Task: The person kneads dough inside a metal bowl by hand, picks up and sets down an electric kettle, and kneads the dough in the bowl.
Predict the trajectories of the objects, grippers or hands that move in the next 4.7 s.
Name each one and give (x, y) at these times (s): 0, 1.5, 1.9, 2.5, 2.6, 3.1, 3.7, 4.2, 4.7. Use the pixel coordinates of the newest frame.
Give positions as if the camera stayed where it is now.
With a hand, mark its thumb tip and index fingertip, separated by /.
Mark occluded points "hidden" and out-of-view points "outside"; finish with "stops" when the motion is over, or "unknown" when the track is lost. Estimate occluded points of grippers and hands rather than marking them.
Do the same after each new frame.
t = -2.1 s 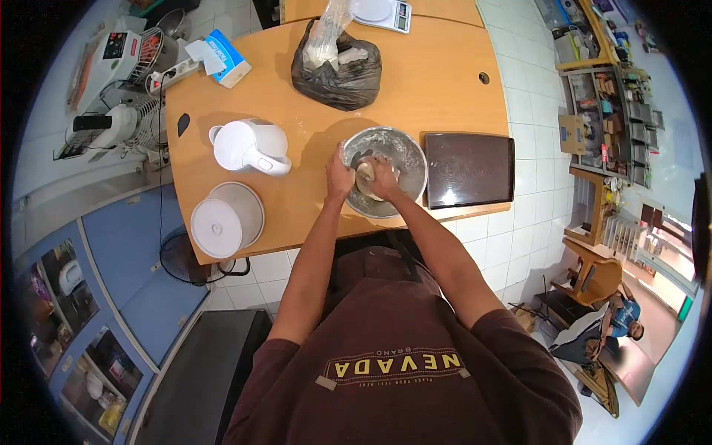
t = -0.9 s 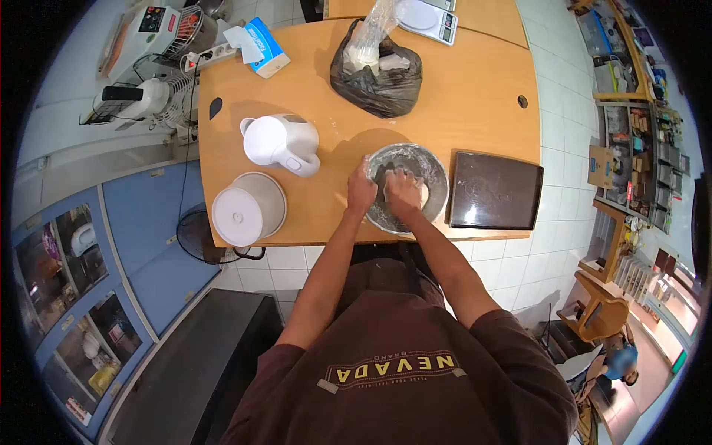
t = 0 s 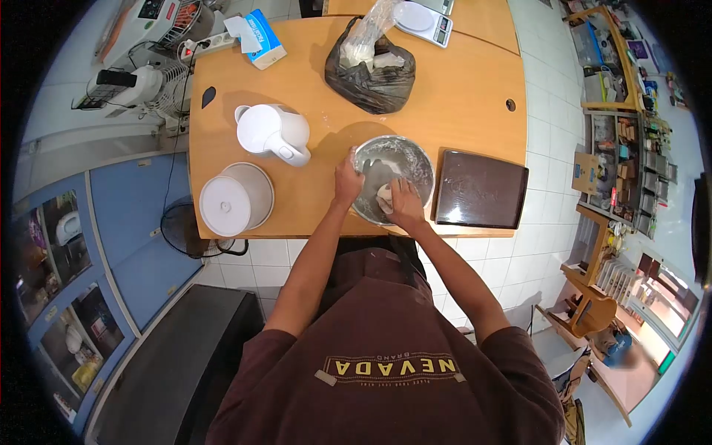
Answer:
ball of pale dough: (390, 198) (388, 186) (392, 176) (391, 200) (396, 192) (400, 180) (404, 190) (402, 174) (389, 198)
right hand: (380, 202)/(389, 185) (384, 194)/(384, 174) (380, 177)/(387, 158) (410, 222)/(384, 200) (411, 210)/(392, 188) (403, 188)/(403, 162) (390, 207)/(386, 184) (386, 180)/(388, 155) (386, 208)/(385, 182)

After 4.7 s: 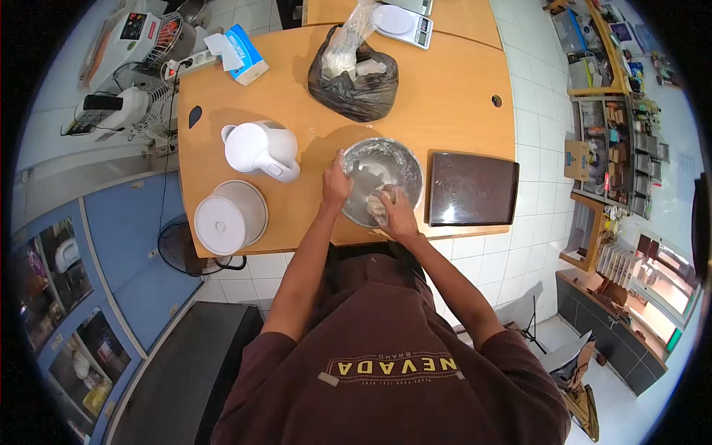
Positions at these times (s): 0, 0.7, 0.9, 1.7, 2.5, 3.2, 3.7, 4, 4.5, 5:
ball of pale dough: (380, 206) (381, 190) (380, 176) (366, 190) (370, 187) (373, 203) (376, 190) (376, 210) (379, 192) (387, 185)
right hand: (379, 216)/(376, 190) (384, 203)/(380, 180) (379, 189)/(382, 162) (365, 199)/(371, 174) (369, 190)/(381, 170) (372, 213)/(369, 189) (374, 189)/(376, 165) (372, 216)/(378, 189) (362, 189)/(366, 180) (388, 175)/(395, 170)

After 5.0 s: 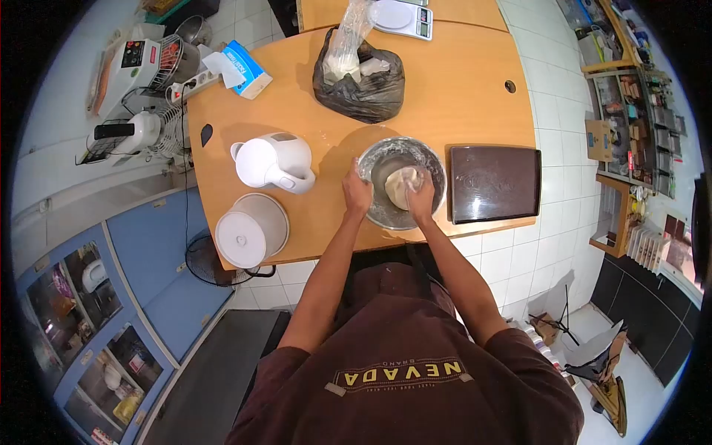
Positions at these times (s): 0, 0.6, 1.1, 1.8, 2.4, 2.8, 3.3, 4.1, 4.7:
ball of pale dough: (404, 186) (400, 197) (402, 190) (401, 216) (401, 187) (398, 187) (410, 185) (409, 180) (418, 208)
metal mixing bowl: (402, 184) (403, 185) (405, 189) (404, 189) (403, 187) (404, 188) (406, 187) (405, 186) (415, 191)
left hand: (366, 180)/(355, 157) (370, 182)/(358, 158) (370, 184)/(361, 160) (371, 182)/(360, 161) (366, 183)/(357, 160) (366, 183)/(355, 162) (371, 184)/(360, 161) (368, 187)/(361, 164) (378, 189)/(369, 167)
right hand: (404, 176)/(411, 170) (393, 204)/(397, 186) (391, 181)/(394, 171) (391, 220)/(398, 199) (377, 180)/(388, 174) (407, 159)/(401, 154) (384, 191)/(384, 180) (384, 174)/(390, 166) (407, 203)/(413, 193)

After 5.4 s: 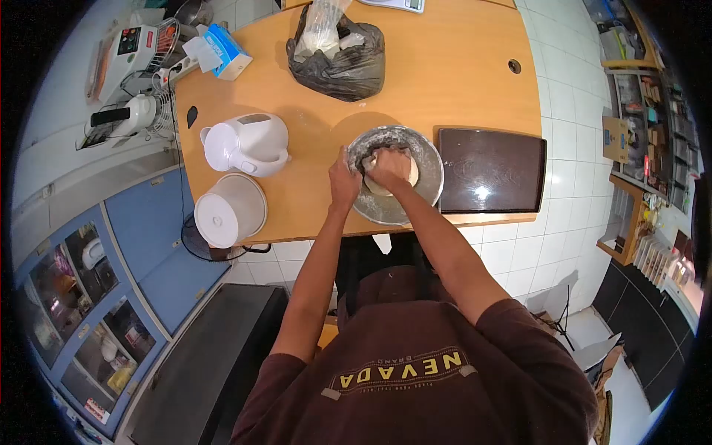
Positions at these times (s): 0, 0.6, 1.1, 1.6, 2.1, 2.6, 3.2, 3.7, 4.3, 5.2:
ball of pale dough: (393, 171) (397, 193) (402, 177) (394, 158) (378, 169) (389, 191) (387, 179) (382, 179) (390, 200) (392, 168)
right hand: (369, 163)/(378, 161) (383, 195)/(391, 179) (370, 176)/(379, 172) (404, 132)/(396, 133) (373, 166)/(383, 135) (389, 200)/(393, 171) (371, 175)/(371, 155) (382, 171)/(381, 153) (377, 201)/(382, 185) (403, 154)/(403, 149)

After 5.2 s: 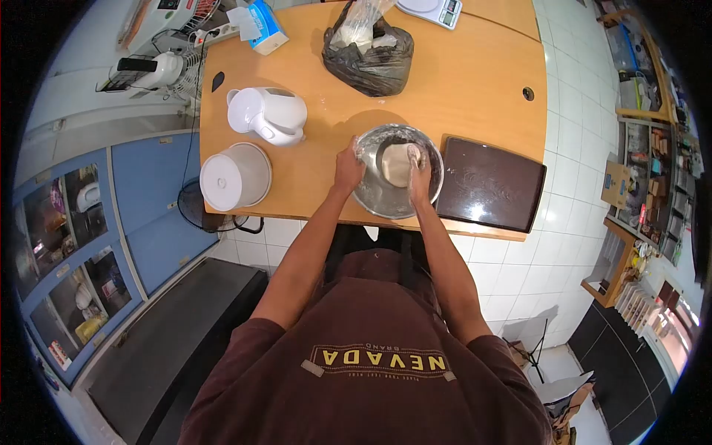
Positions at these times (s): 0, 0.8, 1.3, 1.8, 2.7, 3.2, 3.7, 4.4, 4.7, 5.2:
ball of pale dough: (398, 164) (384, 174) (390, 170) (384, 173) (384, 193) (388, 167) (383, 166) (384, 167) (387, 157) (385, 155)
right hand: (411, 151)/(411, 148) (372, 175)/(379, 158) (372, 165)/(381, 149) (377, 178)/(381, 157) (376, 191)/(385, 175) (394, 138)/(399, 147) (382, 167)/(387, 148) (384, 172)/(389, 146) (386, 169)/(390, 142) (371, 152)/(386, 139)

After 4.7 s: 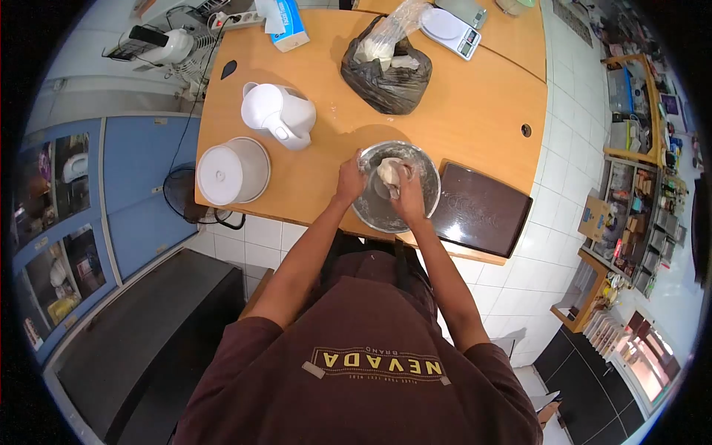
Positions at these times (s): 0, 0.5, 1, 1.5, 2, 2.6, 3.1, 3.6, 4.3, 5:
ball of pale dough: (392, 175) (390, 172) (387, 183) (388, 175) (387, 171) (390, 187) (392, 192) (394, 186) (394, 198) (405, 184)
right hand: (389, 186)/(398, 161) (377, 167)/(392, 157) (379, 184)/(386, 174) (381, 164)/(390, 159) (388, 151)/(395, 152) (396, 173)/(401, 173) (383, 179)/(391, 170) (392, 160)/(397, 164) (390, 200)/(386, 174) (406, 192)/(413, 164)

